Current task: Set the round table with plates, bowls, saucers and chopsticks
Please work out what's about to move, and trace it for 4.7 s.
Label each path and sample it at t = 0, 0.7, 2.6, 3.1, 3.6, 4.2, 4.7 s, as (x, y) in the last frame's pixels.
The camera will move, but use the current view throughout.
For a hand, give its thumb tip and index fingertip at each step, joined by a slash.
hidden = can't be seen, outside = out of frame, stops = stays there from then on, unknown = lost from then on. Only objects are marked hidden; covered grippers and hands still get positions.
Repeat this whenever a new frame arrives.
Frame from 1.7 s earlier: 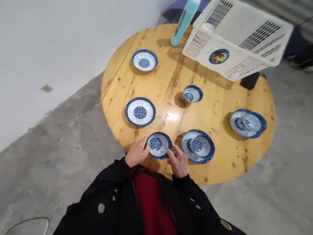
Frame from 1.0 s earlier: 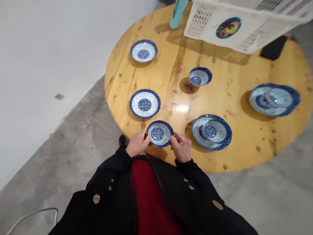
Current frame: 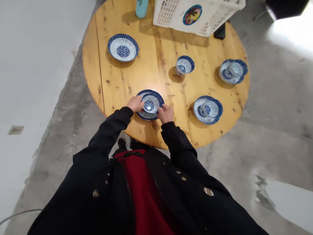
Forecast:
blue-and-white patterned bowl: (150, 104) (150, 105) (140, 101) stops
blue-and-white patterned bowl: (184, 65) (184, 65) (146, 51) (121, 45) (121, 47) stops
left hand: (142, 103)/(143, 106) (144, 103)/(143, 109) (125, 50)/(127, 53) (111, 40)/(112, 44) (112, 43)/(114, 46) stops

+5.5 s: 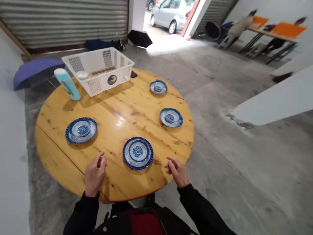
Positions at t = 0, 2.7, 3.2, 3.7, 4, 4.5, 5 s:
left hand: (105, 158)/(105, 154) (196, 70)/(194, 70) (176, 58)/(173, 60) (164, 58)/(162, 61) (159, 60)/(156, 63) (148, 64)/(146, 68) (136, 63)/(134, 66)

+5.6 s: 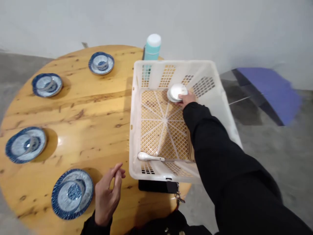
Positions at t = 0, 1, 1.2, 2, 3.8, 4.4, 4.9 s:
small white saucer: (179, 91) outside outside outside (117, 186) (118, 192) (119, 197)
small white saucer: hidden hidden hidden hidden (84, 156) (91, 139) (96, 133)
left hand: (119, 174)/(122, 166) outside/(98, 219) outside/(87, 234) outside/(93, 231) (76, 155)/(82, 150) (85, 140)/(88, 138) (90, 132)/(94, 131)
right hand: (177, 97)/(179, 90) outside/(106, 217) outside/(94, 229) outside (122, 191)/(124, 185) unknown

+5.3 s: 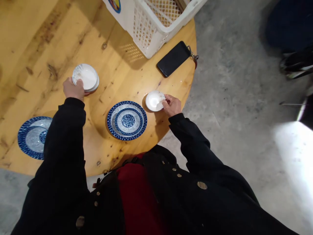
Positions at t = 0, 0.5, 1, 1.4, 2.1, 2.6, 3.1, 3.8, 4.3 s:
small white saucer: (155, 101) (154, 101) (153, 108) stops
small white saucer: (85, 76) (84, 77) (77, 89) (71, 100) (95, 141) (92, 143) (93, 142) (89, 145) (89, 145)
left hand: (80, 80)/(81, 81) (73, 79)/(70, 76) unknown
right hand: (163, 102)/(160, 98) (162, 98)/(163, 95) (132, 85)/(130, 81) (99, 105)/(100, 98) (101, 140)/(100, 136) (100, 142)/(99, 138) (99, 143)/(100, 138) (138, 163)/(136, 158) (124, 173)/(124, 165)

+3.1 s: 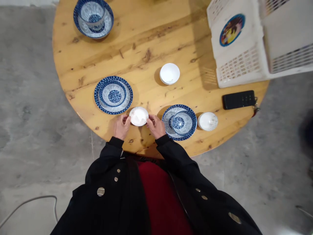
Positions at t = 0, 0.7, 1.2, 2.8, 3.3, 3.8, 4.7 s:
small white saucer: (170, 73) (170, 73) (170, 73) (170, 73) hidden hidden (88, 50)
left hand: (129, 118)/(129, 118) (143, 163)/(142, 162) (116, 157)/(118, 155) (86, 90)/(89, 94) (79, 66)/(82, 72) (75, 53)/(79, 59) (86, 58)/(85, 64)
right hand: (147, 120)/(146, 117) (168, 157)/(163, 153) (156, 157)/(154, 151) unknown

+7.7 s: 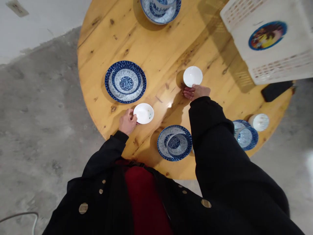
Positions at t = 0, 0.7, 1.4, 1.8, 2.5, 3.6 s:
small white saucer: hidden (195, 75) (139, 155) (156, 191) (109, 177) (44, 41)
left hand: (135, 115)/(135, 113) (131, 114)/(130, 113) (133, 141)/(132, 145) (140, 166)/(139, 166) (105, 159)/(105, 159) (42, 45)/(51, 55)

